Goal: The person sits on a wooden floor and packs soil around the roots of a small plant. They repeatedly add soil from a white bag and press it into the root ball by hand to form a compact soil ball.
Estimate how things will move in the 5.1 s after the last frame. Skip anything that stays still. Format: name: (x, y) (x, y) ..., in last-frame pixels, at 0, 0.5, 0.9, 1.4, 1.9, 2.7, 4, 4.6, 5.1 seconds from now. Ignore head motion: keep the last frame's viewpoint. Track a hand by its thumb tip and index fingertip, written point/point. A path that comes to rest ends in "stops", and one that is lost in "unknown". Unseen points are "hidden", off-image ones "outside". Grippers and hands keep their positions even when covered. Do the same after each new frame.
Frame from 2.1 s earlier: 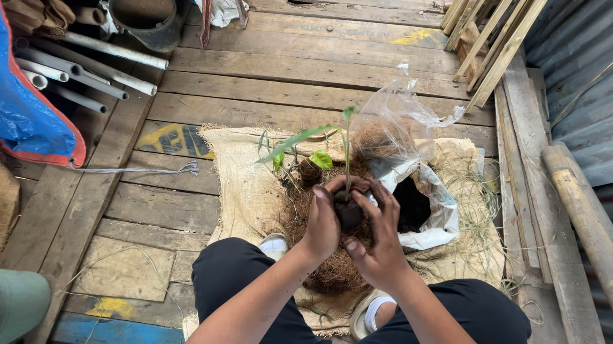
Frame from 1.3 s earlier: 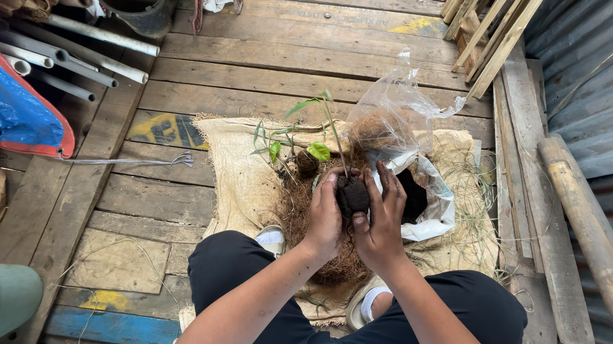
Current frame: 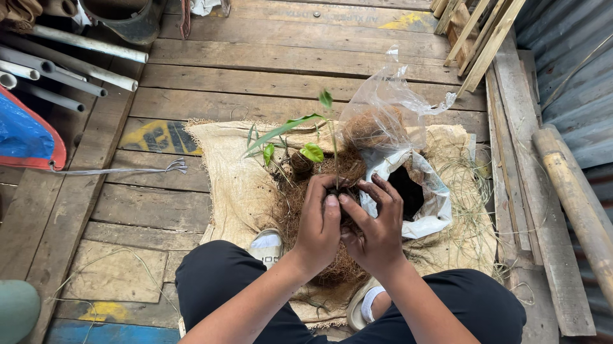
small plant with soil root ball: (343, 203) (357, 216) (356, 200) (344, 195) (344, 196) (352, 187) (327, 192) (319, 190) (334, 210)
left hand: (332, 197)/(341, 185) (345, 219)/(344, 188) (337, 193)/(348, 171) (322, 187)/(344, 173) (328, 190)/(346, 175) (310, 180)/(345, 160) (305, 167)/(326, 170) (303, 163)/(322, 162) (327, 182)/(339, 189)
right hand: (340, 226)/(344, 199) (354, 238)/(361, 203) (375, 213)/(382, 185) (350, 209)/(358, 188) (353, 203)/(358, 195) (356, 208)/(378, 176) (364, 203)/(364, 188) (356, 208)/(362, 190) (337, 233)/(357, 192)

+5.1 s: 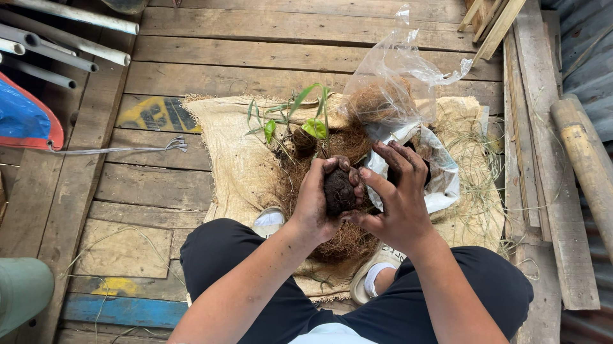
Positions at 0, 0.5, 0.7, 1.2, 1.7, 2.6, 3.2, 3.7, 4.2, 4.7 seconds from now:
small plant with soil root ball: (338, 190) (353, 203) (353, 201) (353, 198) (350, 187) (336, 183) (325, 158) (308, 174) (318, 164) (324, 162)
left hand: (330, 160)/(343, 168) (345, 174)/(356, 176) (344, 172)/(356, 180) (348, 169)/(358, 174) (337, 154)/(347, 162) (320, 148)/(333, 162) (319, 143)/(327, 133) (305, 140)/(305, 145) (300, 145)/(317, 138) (311, 144)/(324, 134)
right hand: (341, 214)/(363, 172) (359, 224)/(362, 200) (350, 228)/(353, 206) (357, 211)/(360, 195) (354, 207)/(367, 184) (341, 213)/(341, 194) (397, 204)/(387, 173) (398, 214)/(390, 176) (398, 199)/(396, 174) (391, 197)/(386, 175)

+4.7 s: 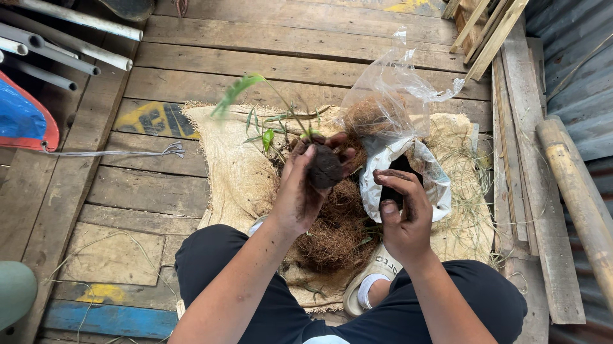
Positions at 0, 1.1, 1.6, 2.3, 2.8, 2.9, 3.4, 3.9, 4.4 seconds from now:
small plant with soil root ball: (323, 165) (361, 180) (361, 182) (336, 167) (343, 149) (343, 152) (340, 162) (350, 182) (340, 189)
left hand: (311, 147)/(324, 139) (361, 190)/(363, 157) (378, 202)/(357, 169) (357, 179)/(342, 152) (351, 169)/(336, 132) (351, 172)/(339, 134) (346, 184)/(335, 148) (347, 194)/(344, 164) (342, 196)/(332, 168)
right hand: (387, 200)/(382, 180) (379, 192)/(381, 181) (382, 188)/(379, 168) (361, 183)/(358, 161) (359, 152)/(355, 141) (357, 155)/(355, 142) (353, 159)/(350, 153) (357, 186)/(357, 176) (347, 205)/(357, 180)

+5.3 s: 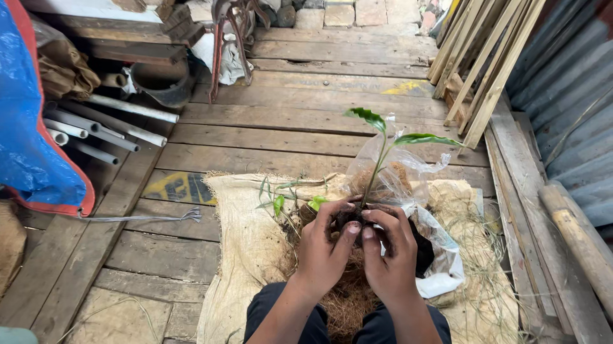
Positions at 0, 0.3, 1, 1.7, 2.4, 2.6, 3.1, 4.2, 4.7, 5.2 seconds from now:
small plant with soil root ball: (353, 219) (357, 222) (353, 230) (347, 221) (348, 223) (345, 227) (329, 229) (335, 226) (337, 230) (326, 220)
left hand: (356, 223)/(348, 202) (350, 220)/(348, 206) (341, 225)/(345, 214) (337, 214)/(349, 203) (338, 214)/(349, 204) (338, 216)/(350, 205) (327, 208)/(336, 211) (336, 221)/(336, 208) (331, 226)/(336, 204) (317, 205)/(327, 197)
right hand: (366, 228)/(370, 212) (365, 233)/(371, 215) (365, 239)/(367, 214) (351, 233)/(359, 207) (349, 236)/(364, 210) (351, 236)/(362, 215) (363, 239)/(362, 221) (355, 241)/(361, 235) (354, 240)/(359, 235) (373, 239)/(381, 233)

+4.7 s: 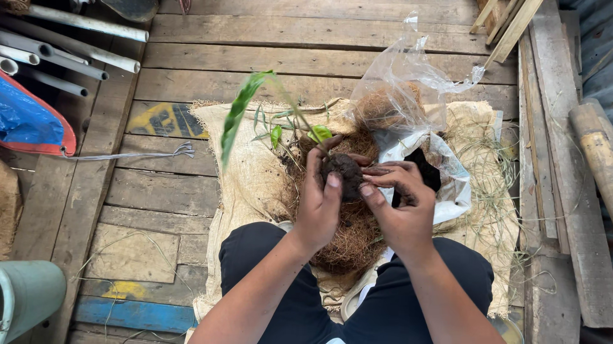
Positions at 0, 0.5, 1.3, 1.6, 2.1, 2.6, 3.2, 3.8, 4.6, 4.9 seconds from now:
small plant with soil root ball: (341, 176) (328, 164) (306, 157) (321, 164) (329, 178) (349, 180) (355, 173) (344, 171) (356, 172) (359, 164)
left hand: (335, 173)/(340, 145) (317, 147)/(329, 137) (280, 141)/(320, 142) (295, 147)/(329, 145) (307, 147)/(330, 153) (342, 170)/(353, 155) (367, 187)/(359, 156) (348, 168)/(348, 141) (343, 169)/(332, 146) (340, 160)/(337, 148)
right hand: (360, 186)/(366, 180) (381, 183)/(390, 177) (377, 185)/(374, 182) (342, 197)/(353, 173) (345, 204)/(349, 195) (375, 188)/(377, 181) (377, 186)/(380, 174) (360, 193)/(363, 174) (352, 191)/(370, 158) (352, 184)/(378, 157)

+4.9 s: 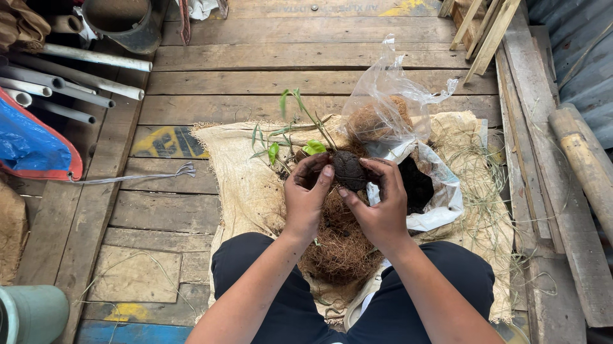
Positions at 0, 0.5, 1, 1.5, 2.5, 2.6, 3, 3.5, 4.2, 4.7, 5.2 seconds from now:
small plant with soil root ball: (348, 170) (341, 166) (341, 166) (333, 172) (350, 170) (348, 172) (340, 178) (336, 167) (325, 158) (317, 163) (322, 163)
handful of dark soil: hidden hidden hidden hidden hidden hidden hidden (430, 173) (466, 157) (470, 152) (455, 159)
left hand: (330, 168)/(327, 157) (310, 167)/(336, 157) (324, 165)/(328, 150) (312, 162)/(322, 154) (331, 157)/(350, 156) (329, 157)/(345, 157) (320, 164)/(339, 165) (318, 153)/(337, 154) (308, 150)/(328, 147) (301, 154)/(320, 151) (305, 155)/(324, 152)
right hand: (342, 189)/(364, 162) (334, 186)/(353, 160) (338, 188)/(358, 160) (331, 196)/(350, 169) (409, 192)/(423, 173) (407, 189)/(424, 165) (405, 184)/(420, 166) (421, 173)/(428, 168) (458, 153)/(460, 149) (462, 153)/(467, 134) (446, 165)/(446, 150)

